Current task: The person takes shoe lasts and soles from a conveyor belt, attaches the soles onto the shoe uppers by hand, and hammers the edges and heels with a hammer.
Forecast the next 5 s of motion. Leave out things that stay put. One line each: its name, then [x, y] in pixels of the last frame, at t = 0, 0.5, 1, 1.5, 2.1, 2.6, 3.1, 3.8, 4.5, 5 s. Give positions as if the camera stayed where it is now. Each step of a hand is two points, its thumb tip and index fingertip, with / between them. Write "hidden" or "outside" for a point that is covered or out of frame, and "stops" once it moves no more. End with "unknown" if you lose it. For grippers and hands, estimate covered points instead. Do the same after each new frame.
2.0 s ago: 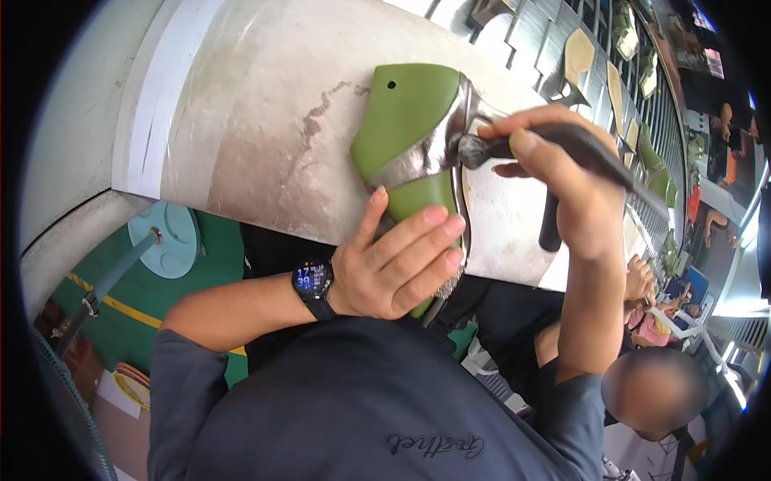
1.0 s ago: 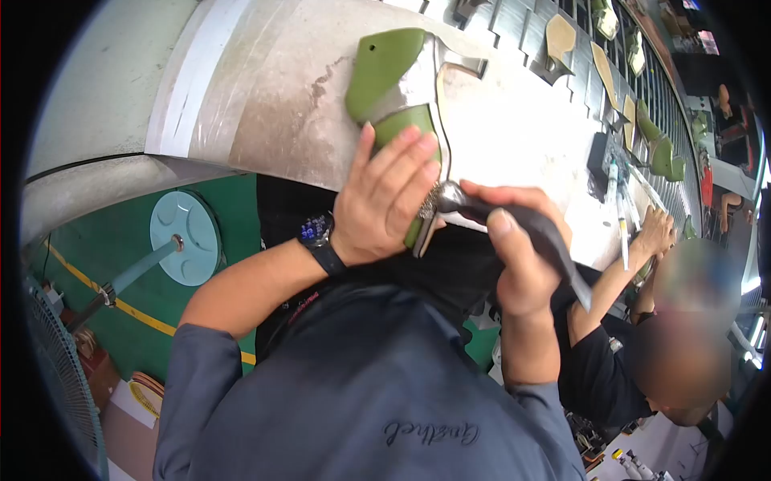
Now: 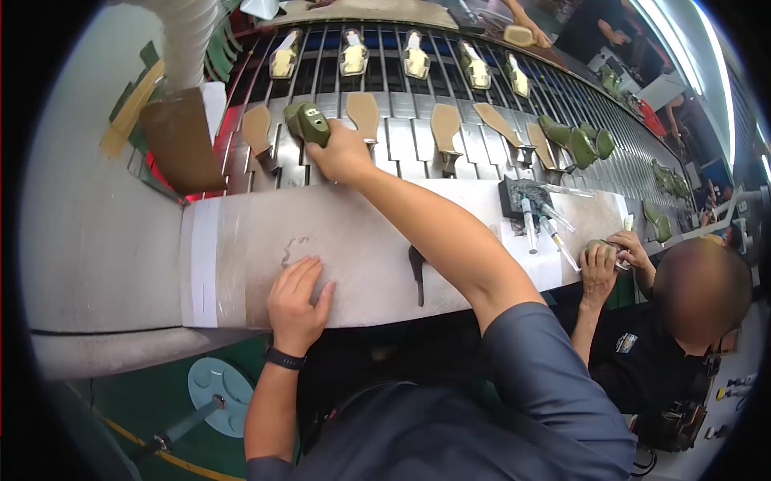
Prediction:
green last with silver heeled sandal: [308, 123] [327, 128] stops
green last with silver sandal upper: hidden hidden hidden hidden [305, 221] [274, 230] [286, 264] [341, 316] [334, 344] [344, 326]
tan sole with silver heel: [498, 124] [497, 115] [470, 56] [473, 64] [355, 271] [373, 231] [374, 234] [429, 333] [380, 334] [378, 337]
left hand: [329, 285]/[320, 267] [327, 282]/[320, 267] [320, 287]/[314, 273] [318, 280]/[311, 263] [296, 240]/[274, 203] [271, 225]/[271, 193] [257, 248]/[270, 207] [329, 287]/[347, 231] [368, 376]/[371, 273] [355, 341]/[372, 276]
right hand: [310, 143]/[327, 132] [513, 141]/[512, 135] [476, 72]/[492, 70] [481, 76]/[496, 67] [356, 240]/[337, 252] [406, 224]/[421, 199] [385, 266]/[392, 259] [420, 355]/[404, 337] [379, 352]/[356, 346] [379, 350]/[368, 359]

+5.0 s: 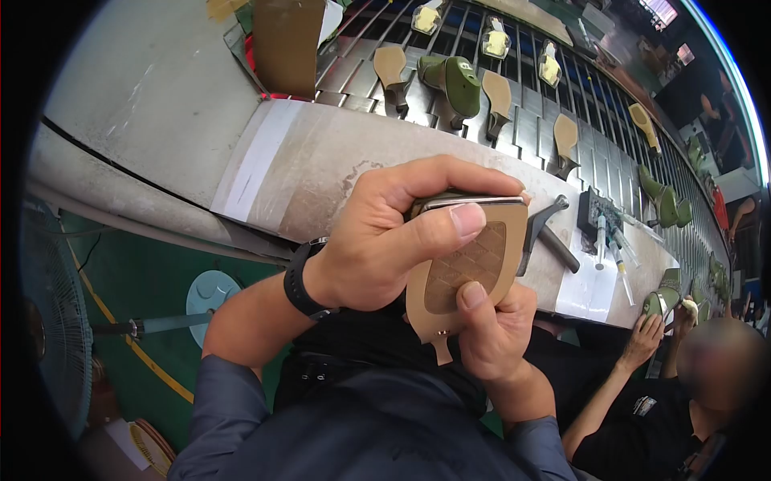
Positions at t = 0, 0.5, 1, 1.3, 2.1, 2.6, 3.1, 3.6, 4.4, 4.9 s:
green last with silver sandal upper: [443, 228] [468, 231] [474, 233] [467, 230] [418, 258] [411, 251] [426, 252] [459, 248] [402, 251] [398, 251]
tan sole with silver heel: [465, 267] [505, 255] [511, 246] [517, 234] [446, 297] [391, 290] [396, 292] [479, 232] [425, 270] [419, 269]
left hand: [482, 221]/[501, 178] [507, 253]/[529, 171] [493, 116]/[536, 156] [512, 152]/[527, 137] [422, 264]/[438, 232] [377, 226]/[379, 208] [412, 231]/[413, 219] [368, 177]/[401, 180] [413, 136]/[456, 195] [419, 144]/[454, 195]
right hand: [461, 282]/[439, 292] [519, 272]/[473, 258] [527, 246]/[479, 242] [539, 217]/[493, 216] [460, 306]/[460, 321] [410, 305]/[425, 306] [421, 295]/[451, 268] [549, 275]/[538, 255] [462, 246]/[460, 224] [454, 238]/[451, 213]

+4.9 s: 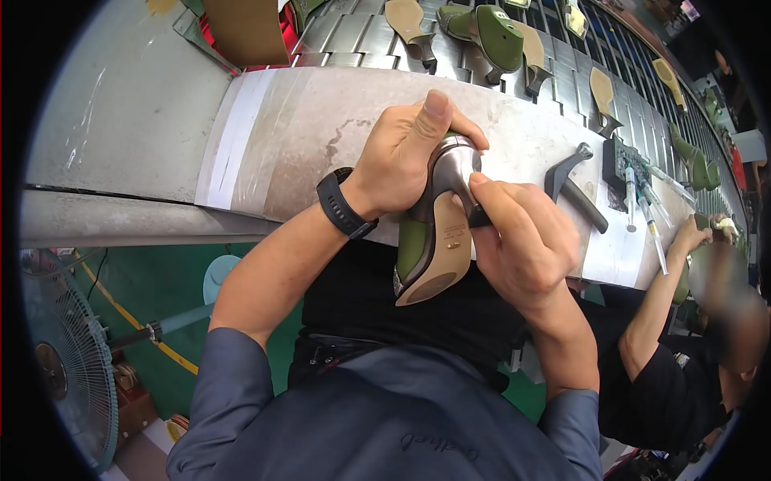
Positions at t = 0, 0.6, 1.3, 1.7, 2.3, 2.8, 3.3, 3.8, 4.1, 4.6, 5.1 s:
black cobbler's hammer: [563, 180] [563, 180] [563, 180] [563, 180] [563, 180] [563, 180] [563, 180] [563, 180] [552, 186] [587, 190] [558, 184]
green last with silver sandal upper: [422, 222] [433, 191] [433, 192] [436, 187] [419, 189] [413, 184] [408, 182] [426, 169] [443, 169] [472, 155] [476, 148]
tan sole with silver heel: [447, 240] [469, 200] [468, 206] [470, 204] [423, 216] [413, 215] [407, 217] [439, 197] [464, 184] [488, 174] [497, 157]
left hand: [436, 90]/[481, 151] [494, 96]/[486, 112] [486, 95]/[483, 112] [462, 70]/[462, 86] [410, 243]/[406, 187] [414, 239]/[403, 189] [414, 236]/[404, 192] [436, 263]/[416, 183] [454, 198]/[449, 131] [474, 185]/[493, 103] [483, 172]/[486, 105]
right hand: [486, 202]/[483, 173] [481, 138]/[492, 121] [452, 144]/[456, 127] [439, 134]/[451, 127] [432, 224]/[429, 162] [427, 216]/[424, 164] [425, 216]/[425, 167] [509, 168]/[529, 125] [572, 202]/[561, 164] [563, 177]/[554, 155] [545, 173]/[529, 159]

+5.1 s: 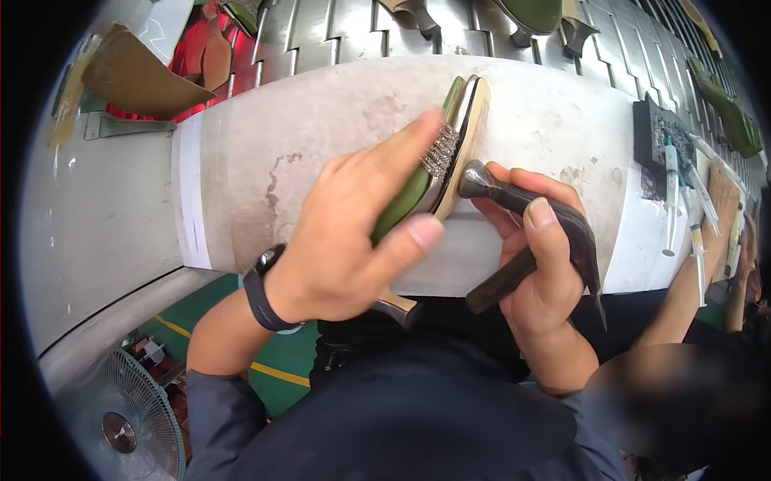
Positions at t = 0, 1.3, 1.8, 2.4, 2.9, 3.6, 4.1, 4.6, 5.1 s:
black cobbler's hammer: [557, 222] [551, 211] [571, 70] [505, 300] [449, 327] [441, 340] [420, 342] [540, 303] [585, 102]
green last with silver sandal upper: [412, 192] [426, 184] [415, 187] [409, 205] [384, 199] [372, 221] [369, 209] [389, 201] [395, 171]
tan sole with silver heel: [448, 198] [452, 183] [437, 186] [421, 223] [399, 223] [385, 247] [377, 244] [409, 227] [431, 178]
left hand: [430, 227]/[421, 109] [429, 219]/[442, 87] [421, 216]/[424, 80] [426, 238]/[410, 91] [381, 283]/[363, 153] [377, 285]/[348, 170] [373, 288]/[344, 168] [405, 244]/[380, 123] [417, 200]/[379, 80]
right hand: [536, 206]/[514, 171] [514, 211]/[503, 168] [508, 71]/[492, 62] [447, 266]/[459, 224] [404, 299]/[416, 264] [396, 327]/[394, 289] [379, 332]/[376, 293] [482, 280]/[498, 217] [529, 71]/[521, 70]

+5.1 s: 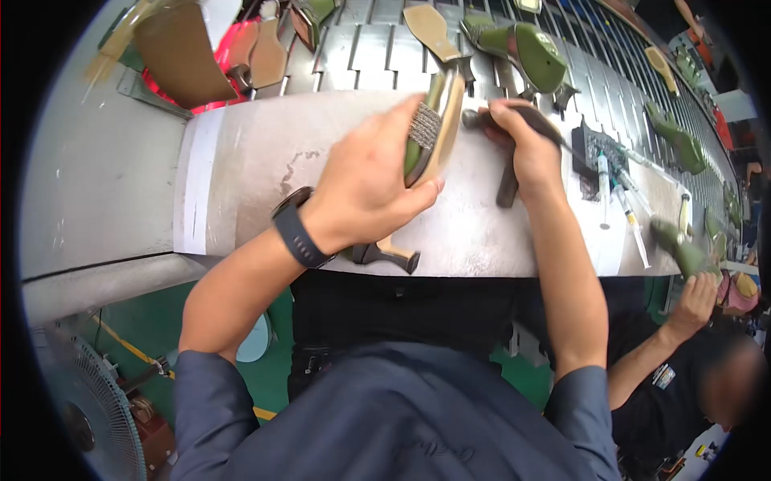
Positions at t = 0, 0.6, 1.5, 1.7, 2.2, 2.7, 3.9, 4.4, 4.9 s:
black cobbler's hammer: [532, 123] [587, 314] [487, 271] [488, 263] [497, 286] [473, 380] [480, 136] [479, 148] [467, 369]
green last with silver sandal upper: [416, 156] [393, 196] [355, 212] [356, 208] [360, 208] [365, 206] [403, 233] [377, 201] [374, 203]
tan sole with silver heel: [438, 162] [461, 217] [386, 223] [382, 215] [376, 205] [377, 206] [400, 201] [387, 199] [372, 206]
left hand: [427, 178]/[414, 99] [469, 241]/[467, 130] [407, 270]/[369, 239] [402, 270]/[375, 239] [380, 254]/[371, 239] [377, 256]/[369, 239] [395, 268]/[386, 249] [407, 266]/[383, 239] [389, 259]/[373, 238]
right hand: [497, 106]/[492, 105] [484, 408]/[530, 299] [448, 275]/[439, 255] [448, 265]/[437, 244] [408, 295]/[403, 258] [395, 365]/[384, 335] [380, 149]/[395, 150] [392, 159]/[394, 148] [399, 348]/[398, 324]

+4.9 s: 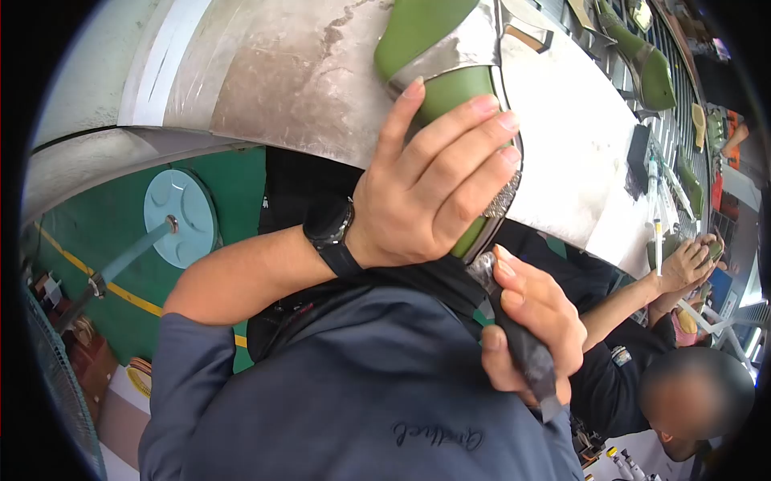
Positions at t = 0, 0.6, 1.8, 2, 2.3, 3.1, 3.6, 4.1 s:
black cobbler's hammer: [520, 340] [525, 362] [573, 171] stops
green last with silver sandal upper: [458, 102] [468, 107] [381, 257] [406, 273] [401, 270] [718, 105] [721, 174] [721, 174]
tan sole with silver heel: hidden hidden hidden hidden hidden hidden [650, 72] [698, 59]
left hand: [497, 189]/[507, 155] [496, 179]/[510, 158] [205, 418]/[304, 4] [363, 427]/[369, 98] [372, 381]/[418, 222] [465, 149]/[480, 102] outside [427, 77]/[423, 42]
right hand: [482, 317]/[507, 288] [476, 328]/[506, 296] [421, 319]/[481, 260] [433, 297]/[451, 253] [435, 299]/[431, 241] [713, 90]/[708, 97] [651, 108]/[652, 94] [690, 59]/[693, 68]

